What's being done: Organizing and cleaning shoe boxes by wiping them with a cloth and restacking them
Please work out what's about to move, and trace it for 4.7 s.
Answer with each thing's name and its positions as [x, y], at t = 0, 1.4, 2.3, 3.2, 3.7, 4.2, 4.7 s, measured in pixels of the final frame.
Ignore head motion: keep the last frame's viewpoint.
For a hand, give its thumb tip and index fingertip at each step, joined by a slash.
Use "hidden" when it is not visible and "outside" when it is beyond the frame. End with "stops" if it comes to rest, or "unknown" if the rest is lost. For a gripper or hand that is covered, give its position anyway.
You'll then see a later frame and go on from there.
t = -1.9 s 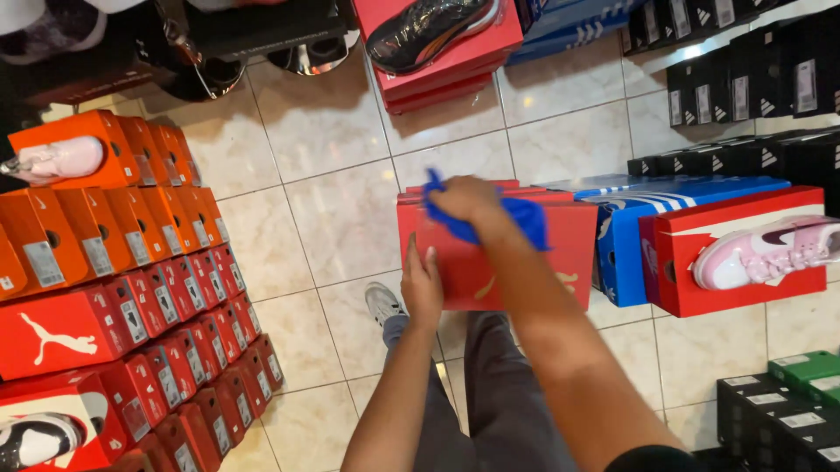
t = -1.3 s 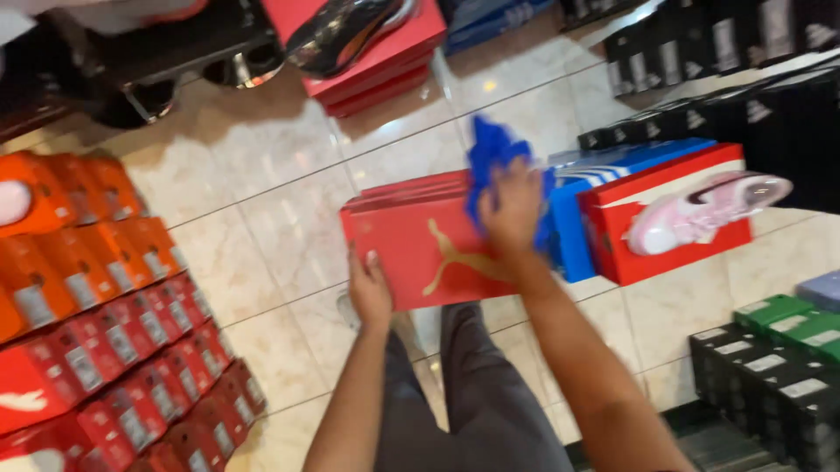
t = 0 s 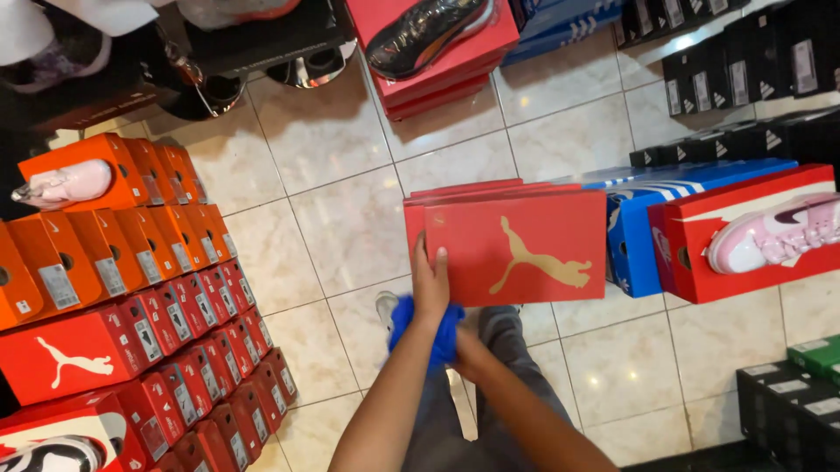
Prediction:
blue cleaning cloth: [427, 330] [438, 316] outside [474, 384] [489, 373] [651, 321] [581, 291]
red shoe box with gold Puma logo: [507, 249] [528, 258] [525, 309] [519, 302] [528, 305] [524, 252] [511, 248]
left hand: [438, 251]/[417, 234] [412, 305]/[411, 284] [374, 435]/[417, 387] [437, 356]/[443, 350] [436, 360]/[437, 349] [447, 256]/[429, 251] [449, 253]/[437, 253]
right hand: [450, 326]/[441, 324] [674, 267]/[692, 237] [655, 369]/[645, 362] [487, 407]/[461, 379] [534, 384]/[501, 360] [645, 277]/[635, 257] [571, 254]/[590, 249]

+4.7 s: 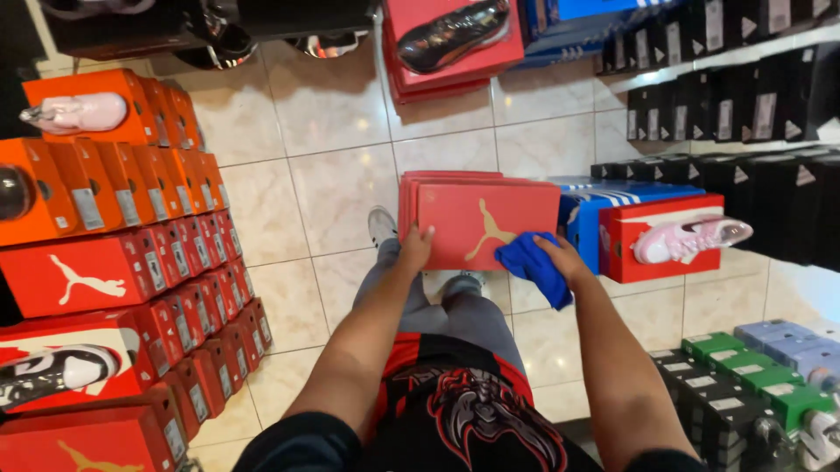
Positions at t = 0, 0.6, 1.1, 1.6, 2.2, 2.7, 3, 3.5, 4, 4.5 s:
blue cleaning cloth: [533, 264] [440, 366] [339, 461] outside outside [156, 469] [212, 428] outside [249, 459] [298, 443]
red shoe box with gold Puma logo: [484, 226] [367, 331] [224, 460] outside outside outside outside stops
left hand: [432, 225]/[420, 224] [303, 344]/[292, 327] outside/[146, 466] outside outside outside outside outside [185, 438]/[177, 437] [203, 419]/[195, 420]
right hand: [530, 234]/[544, 233] [435, 345]/[436, 337] [318, 453]/[322, 421] outside/[164, 468] outside/[142, 436] [109, 471]/[150, 432] [196, 416]/[201, 416] outside/[152, 455] [236, 449]/[237, 431] [288, 431]/[290, 414]

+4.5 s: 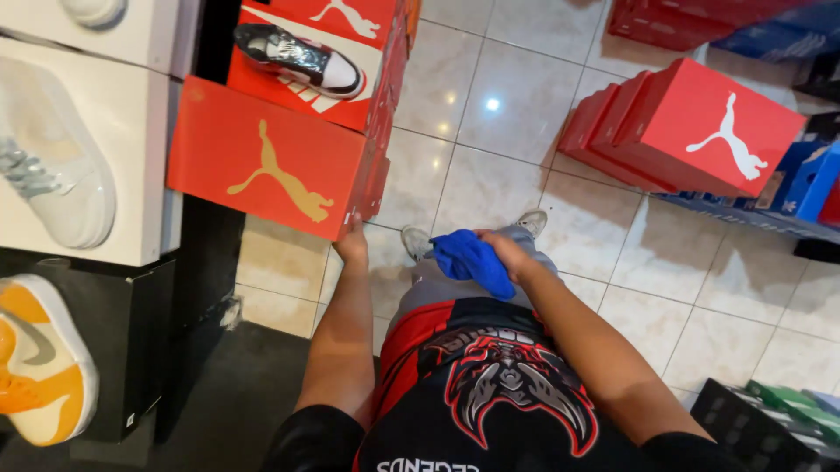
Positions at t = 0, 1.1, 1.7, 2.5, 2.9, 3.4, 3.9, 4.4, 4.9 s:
blue cleaning cloth: [471, 260] [391, 188] [389, 191] [476, 237] [491, 238] [585, 240] [688, 167] [710, 139] [736, 117]
left hand: [360, 210]/[343, 212] [366, 225]/[354, 224] [363, 223]/[354, 222] [379, 238]/[367, 234] [448, 232]/[441, 236] [582, 226]/[567, 223] [630, 174]/[621, 166] [639, 117]/[618, 113] [643, 117]/[624, 114]
right hand: [474, 239]/[468, 231] [379, 174]/[379, 137] [382, 181]/[382, 144] [467, 221]/[462, 217] [497, 225]/[496, 221] [582, 247]/[579, 232] [692, 179]/[701, 164] [674, 143]/[704, 113] [713, 86]/[719, 91]

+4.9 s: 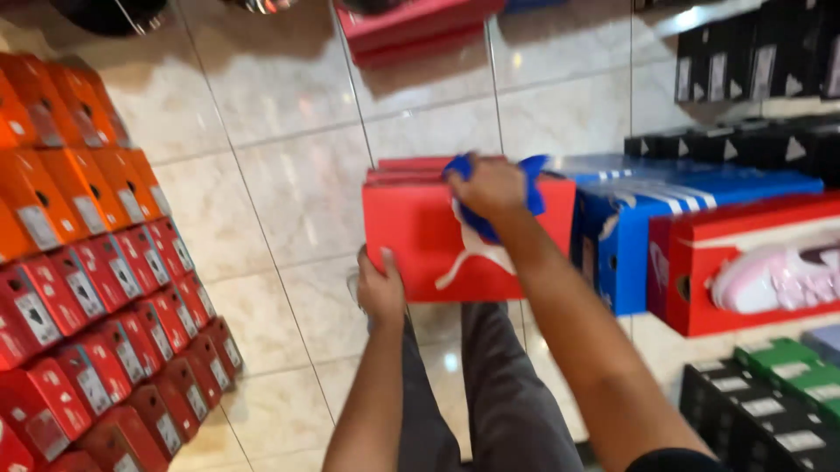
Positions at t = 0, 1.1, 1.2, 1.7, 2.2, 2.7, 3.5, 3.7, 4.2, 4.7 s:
blue cleaning cloth: [499, 194] [556, 188] [551, 188] [566, 246] [477, 280] [503, 337] [347, 307] [386, 269] [372, 316] [342, 412]
red shoe box with white Puma logo: [466, 239] [466, 239] [466, 239] [466, 239] [466, 239] [474, 246] [450, 239] [450, 239] [458, 242] [464, 275]
left hand: [384, 250]/[367, 247] [384, 246]/[368, 250] [382, 245]/[367, 250] [387, 247]/[371, 248] [391, 245]/[374, 247] [390, 247]/[371, 246] [341, 301]/[334, 287] [380, 240]/[379, 223] [370, 285]/[368, 271] [326, 434]/[302, 403]
right hand: [447, 174]/[468, 162] [515, 203]/[535, 165] [536, 187]/[566, 160] [581, 249]/[583, 249] [487, 308]/[476, 291] [517, 326]/[513, 319] [444, 284]/[452, 266] [451, 279]/[479, 201] [461, 225]/[491, 173] [527, 339]/[534, 313]

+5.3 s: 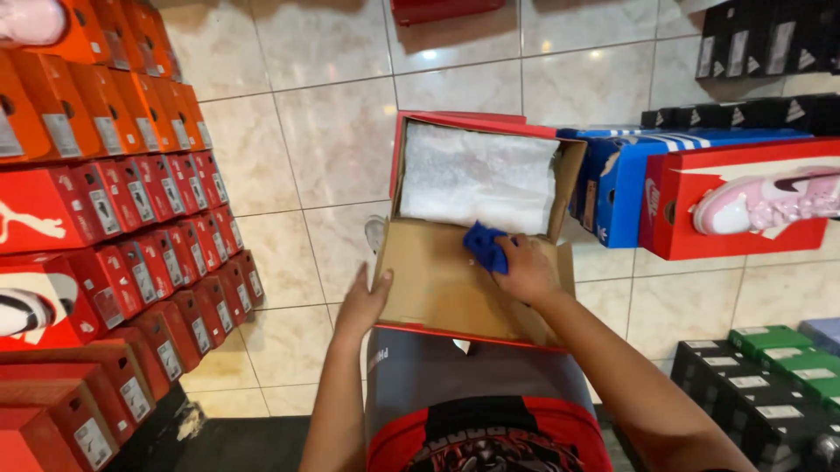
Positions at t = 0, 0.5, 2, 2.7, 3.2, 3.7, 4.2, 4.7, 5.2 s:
blue cleaning cloth: [487, 246] [530, 306] [549, 248] [440, 356] [406, 406] [326, 431] [312, 365] [287, 357] [268, 356]
red shoe box with white Puma logo: [482, 216] [482, 219] [488, 191] [381, 290] [342, 365] [273, 399] [266, 337] [244, 329] [241, 327]
left hand: [397, 268]/[374, 259] [382, 261]/[388, 260] [421, 172]/[411, 175] [287, 309]/[283, 298] [274, 405]/[274, 394] [213, 440]/[221, 429] [231, 358]/[233, 355] [243, 348]/[239, 352] [246, 337]/[235, 346]
right hand: [492, 271]/[493, 243] [521, 316]/[520, 292] [549, 230]/[550, 221] [443, 342]/[446, 313] [400, 394]/[399, 371] [321, 418]/[319, 403] [310, 359]/[312, 356] [284, 347]/[286, 344] [267, 348]/[268, 343]

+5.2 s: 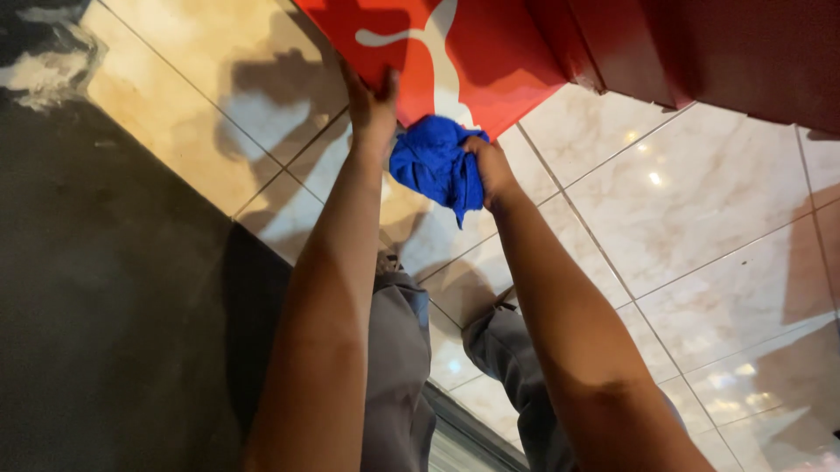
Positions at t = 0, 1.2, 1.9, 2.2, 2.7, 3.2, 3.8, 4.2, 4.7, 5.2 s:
blue cleaning cloth: [438, 163] outside outside outside outside outside outside outside outside outside
red shoe box with white Puma logo: [433, 52] [437, 86] stops
left hand: [395, 72]/[341, 54] outside outside outside outside outside outside outside outside outside
right hand: [466, 152]/[467, 144] outside outside outside outside outside outside outside outside outside

